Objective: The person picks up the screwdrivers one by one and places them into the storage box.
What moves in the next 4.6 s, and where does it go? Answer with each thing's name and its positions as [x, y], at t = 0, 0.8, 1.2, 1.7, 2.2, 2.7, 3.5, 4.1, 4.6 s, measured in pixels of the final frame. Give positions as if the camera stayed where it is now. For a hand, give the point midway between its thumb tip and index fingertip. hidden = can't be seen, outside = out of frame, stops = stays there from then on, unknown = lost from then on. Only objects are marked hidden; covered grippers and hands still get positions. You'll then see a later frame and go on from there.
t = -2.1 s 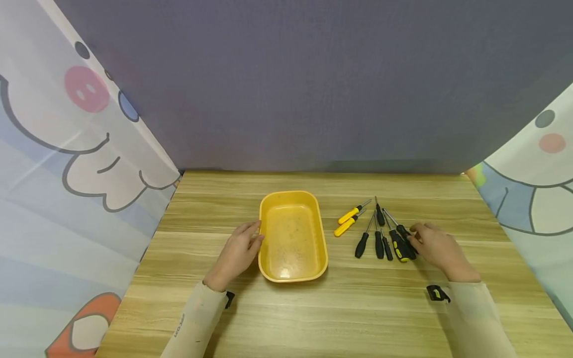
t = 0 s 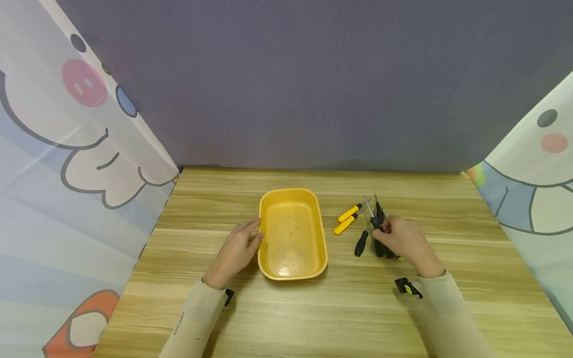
large black-handled screwdriver: [375, 222] [309, 226] [288, 237] [273, 252] stops
right hand: [382, 237] [312, 238] [289, 252] [283, 261] [286, 254] [300, 245] [361, 223] [398, 235] [400, 242]

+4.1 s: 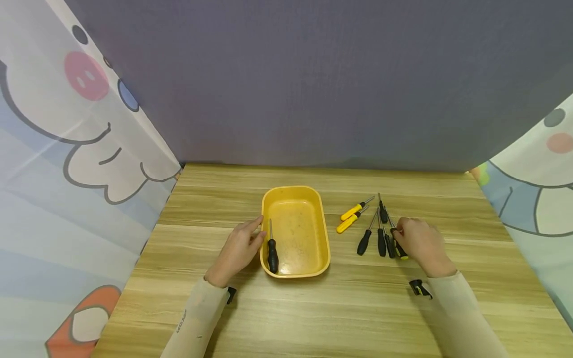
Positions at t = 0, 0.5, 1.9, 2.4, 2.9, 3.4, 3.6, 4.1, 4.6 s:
black and yellow screwdriver: [396, 236] [396, 235] [380, 226] [350, 218] [317, 216] [293, 233] [289, 240] [283, 251] [282, 252]
right hand: [402, 237] [403, 245] [384, 230] [352, 222] [318, 222] [294, 241] [290, 249] [284, 261] [285, 262]

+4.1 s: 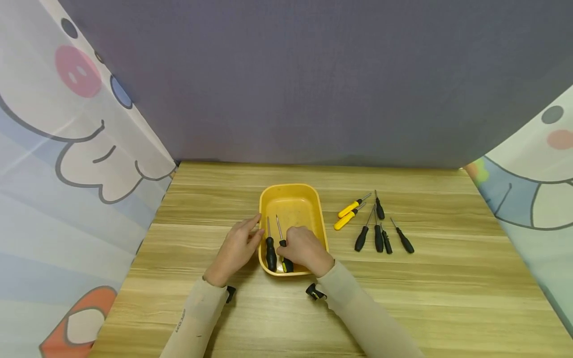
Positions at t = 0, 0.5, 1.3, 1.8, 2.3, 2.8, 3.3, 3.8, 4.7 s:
right hand: [285, 257] [286, 258] [309, 239] [351, 235] [405, 237] [420, 241] [417, 243] [413, 240] [400, 241]

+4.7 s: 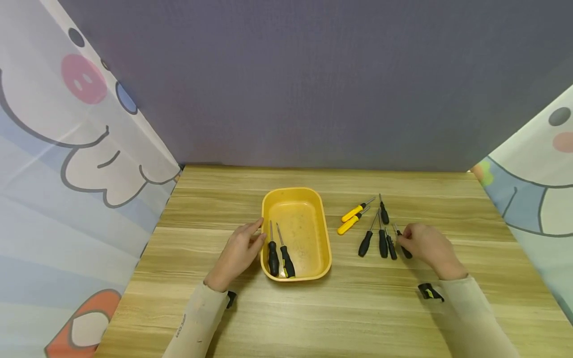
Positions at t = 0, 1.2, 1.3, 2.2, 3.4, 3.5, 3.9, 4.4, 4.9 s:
slim black screwdriver: [402, 242] [305, 242] [302, 247] [294, 260] stops
right hand: [405, 246] [309, 247] [305, 252] [295, 259] [348, 222] [356, 220] [382, 216] [389, 213] [389, 213]

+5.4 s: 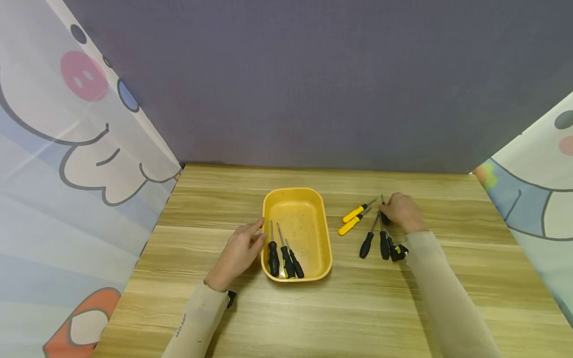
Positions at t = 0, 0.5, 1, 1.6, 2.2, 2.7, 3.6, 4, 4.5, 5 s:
short black screwdriver: [385, 212] [373, 211] [345, 222] [307, 245] [301, 256] stops
right hand: [390, 214] [379, 215] [347, 225] [309, 249] [302, 259] [302, 259] [344, 245] [368, 245] [376, 245] [374, 245]

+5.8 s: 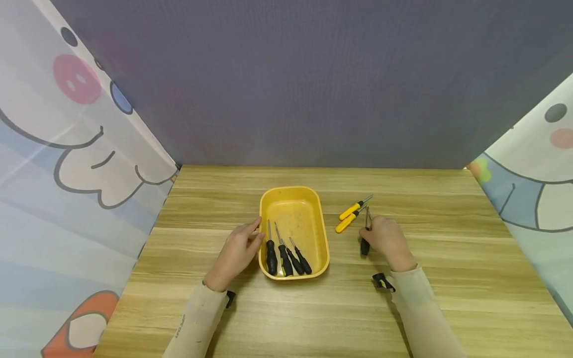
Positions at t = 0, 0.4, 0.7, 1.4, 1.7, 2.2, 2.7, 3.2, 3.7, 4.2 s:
long black screwdriver: [365, 234] [360, 232] [352, 230] [313, 235] [307, 240] [304, 247] stops
right hand: [370, 239] [366, 239] [357, 237] [316, 241] [307, 248] [305, 253] [309, 251] [327, 244] [362, 236] [382, 238]

